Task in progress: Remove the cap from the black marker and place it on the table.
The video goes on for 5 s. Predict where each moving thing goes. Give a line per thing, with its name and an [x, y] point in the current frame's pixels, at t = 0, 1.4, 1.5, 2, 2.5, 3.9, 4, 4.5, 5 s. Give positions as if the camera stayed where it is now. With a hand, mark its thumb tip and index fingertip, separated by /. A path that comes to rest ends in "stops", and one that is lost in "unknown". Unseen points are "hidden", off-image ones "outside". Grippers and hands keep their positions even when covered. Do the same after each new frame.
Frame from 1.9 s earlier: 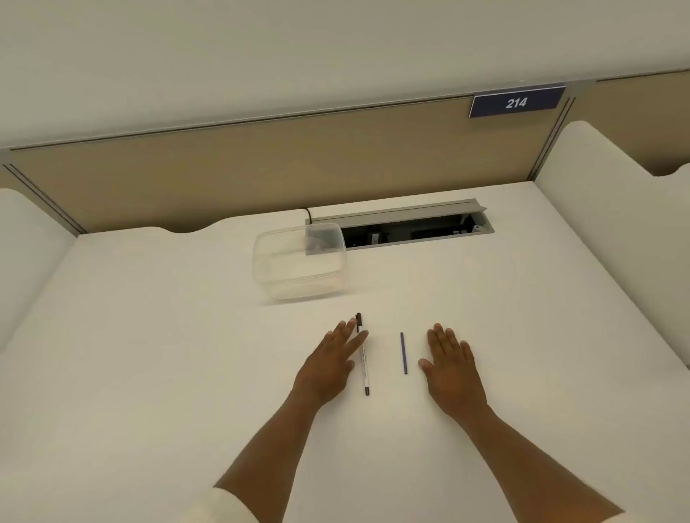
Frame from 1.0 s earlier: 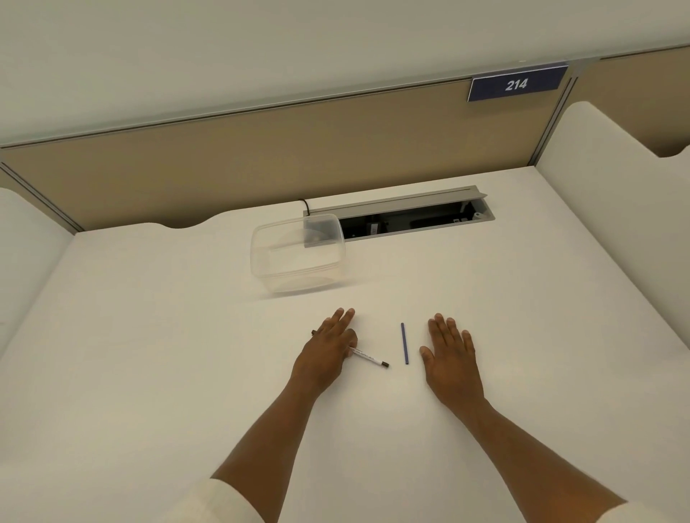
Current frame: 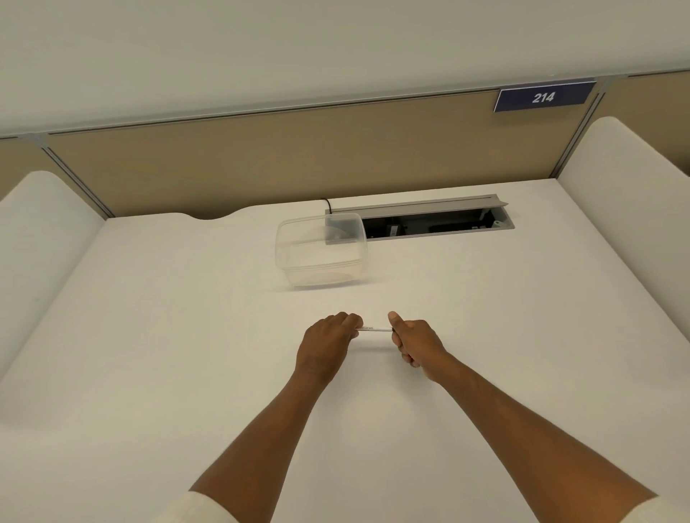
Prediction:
right hand: [391, 314]/[399, 341] [395, 329]/[395, 336] [395, 323]/[396, 335] [396, 323]/[396, 336] [395, 321]/[398, 335] [384, 322]/[388, 335] [384, 321]/[389, 340] [384, 327]/[388, 340] [382, 326]/[391, 345]

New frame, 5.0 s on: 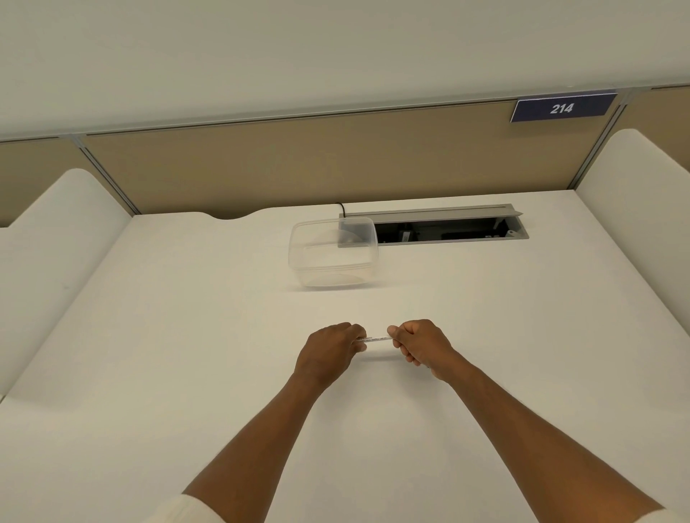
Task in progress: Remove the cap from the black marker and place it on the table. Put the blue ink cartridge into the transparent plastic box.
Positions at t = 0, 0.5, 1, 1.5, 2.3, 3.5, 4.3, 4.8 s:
white-barreled black marker: [361, 341] [362, 338] [364, 337] [323, 336] [332, 340] [333, 342] [343, 340] [363, 304]
short black marker cap: hidden hidden hidden [416, 321] [396, 328] [392, 335] hidden hidden
left hand: [361, 340]/[359, 338] [362, 335]/[359, 339] [346, 340]/[358, 345] [321, 335]/[323, 342] [336, 336]/[330, 340] [338, 339]/[332, 343] [344, 337]/[344, 341] [339, 340]/[326, 304]
right hand: [389, 329]/[397, 348] [393, 328]/[400, 348] [400, 330]/[402, 343] [430, 327]/[424, 325] [402, 337]/[399, 328] [391, 348]/[395, 334] [362, 345]/[359, 340] [370, 324]/[367, 331]

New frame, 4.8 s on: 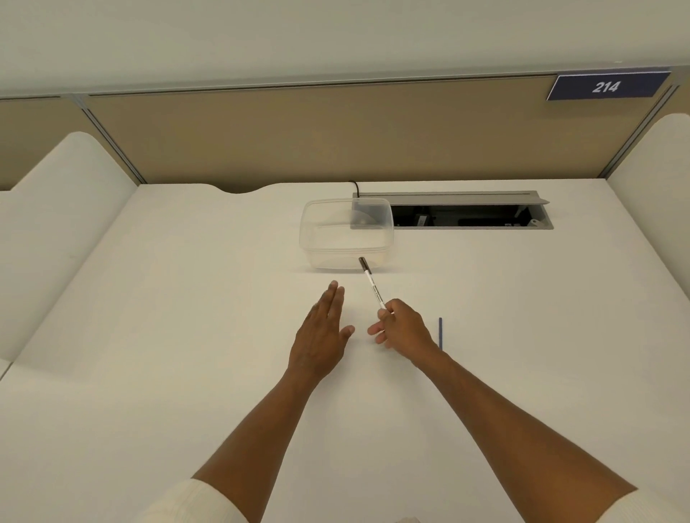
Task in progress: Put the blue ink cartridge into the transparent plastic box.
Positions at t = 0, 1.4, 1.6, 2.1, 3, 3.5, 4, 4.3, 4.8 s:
white-barreled black marker: [376, 290] [384, 310] [383, 309] [384, 302] [391, 287] [378, 317] [380, 325] stops
dark blue ink cartridge: hidden hidden hidden [367, 342] [362, 338] [354, 346] stops
left hand: [349, 326]/[338, 289] [345, 338]/[332, 308] [348, 336]/[340, 313] [365, 347]/[363, 340] [357, 357]/[357, 353] [348, 365]/[346, 361] stops
right hand: [382, 312]/[379, 319] [375, 336]/[372, 330] [375, 334]/[372, 330] [374, 331]/[372, 326] [377, 313]/[375, 311] [377, 351]/[386, 351] [383, 357]/[387, 356] [381, 355]/[386, 352] [381, 356]/[386, 350]

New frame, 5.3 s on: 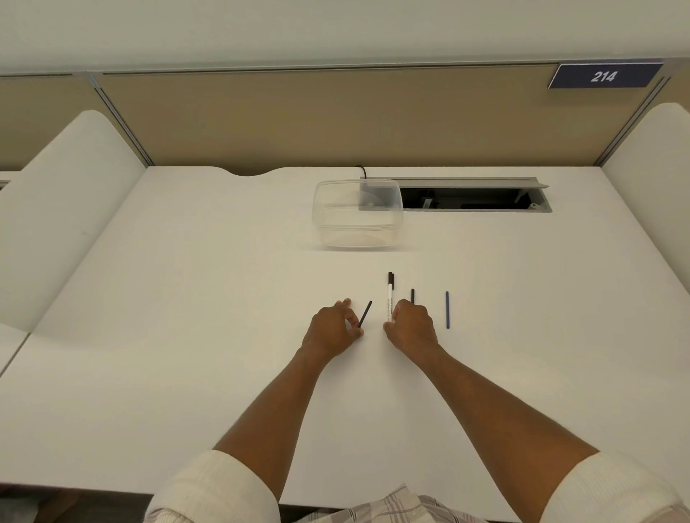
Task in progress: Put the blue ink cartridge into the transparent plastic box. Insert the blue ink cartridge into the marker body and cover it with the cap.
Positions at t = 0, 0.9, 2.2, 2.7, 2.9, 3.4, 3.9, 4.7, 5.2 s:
dark blue ink cartridge: [364, 314] [365, 314] [354, 207] [354, 221] stops
left hand: [359, 332]/[356, 329] [354, 323]/[354, 320] [354, 288]/[340, 260] [354, 287]/[339, 260] [353, 287]/[340, 260] [354, 287]/[339, 261] [353, 288]/[339, 261] [358, 309]/[340, 283] [366, 326]/[347, 299]
right hand: [391, 324]/[397, 319] [376, 309]/[370, 310] [375, 205]/[372, 207] [370, 218]/[368, 216] [372, 219]/[368, 216] [373, 217]/[370, 212] [374, 209]/[372, 206] [428, 234]/[425, 228] [457, 310]/[460, 299]

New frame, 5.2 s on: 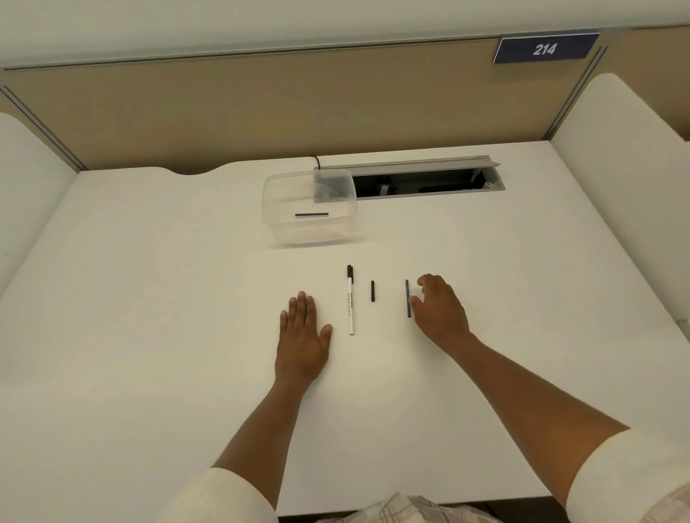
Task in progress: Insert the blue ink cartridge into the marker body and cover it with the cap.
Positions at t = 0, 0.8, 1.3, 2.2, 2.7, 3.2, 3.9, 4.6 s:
white-barreled black marker: [350, 300] [350, 300] [347, 301] [327, 315] [319, 319] [327, 320] [326, 325] [323, 317]
blue ink cartridge: [409, 299] [409, 299] [409, 299] [414, 297] [416, 301] [379, 311] [382, 318] [372, 308]
left hand: [326, 325]/[306, 298] [341, 317]/[362, 304] [345, 318]/[355, 315] [332, 319]/[339, 317] [333, 317]/[336, 314] [339, 319]/[345, 311] [340, 322]/[347, 314] [335, 315]/[340, 312]
right hand: [417, 298]/[420, 287] [424, 314]/[426, 304] [424, 307]/[423, 304] [427, 303]/[423, 301] [434, 306]/[427, 301] [395, 312]/[376, 312] [395, 320]/[376, 320] [378, 311]/[371, 312]

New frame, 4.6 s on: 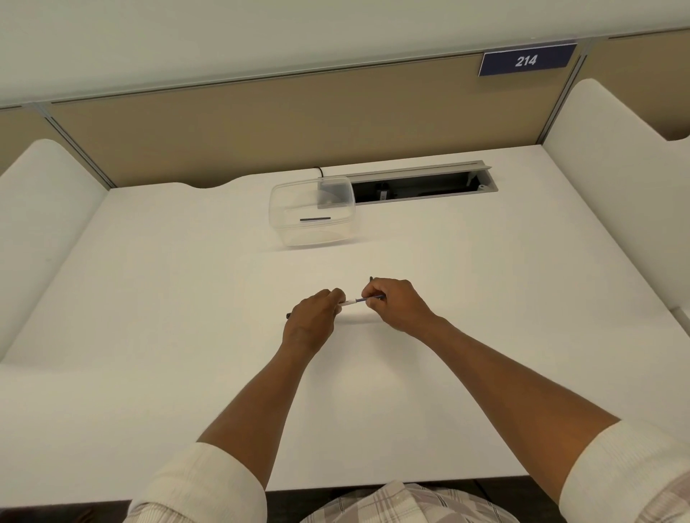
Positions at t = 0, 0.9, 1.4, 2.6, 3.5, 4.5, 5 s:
white-barreled black marker: [323, 308] [312, 282] [309, 285] [308, 297] [319, 299] [328, 301] [330, 304]
short black marker cap: [371, 280] [371, 280] [370, 283] [349, 286] [361, 287] hidden hidden
left hand: [334, 306]/[338, 302] [324, 275]/[321, 275] [319, 279]/[320, 275] [321, 292]/[325, 287] [332, 294]/[336, 290] [350, 295]/[349, 298] [355, 297]/[352, 298]
right hand: [373, 300]/[366, 301] [373, 264]/[368, 267] [370, 288]/[381, 289] [362, 288]/[360, 289] [360, 291]/[356, 291] [374, 296]/[369, 299] [375, 295]/[371, 298]

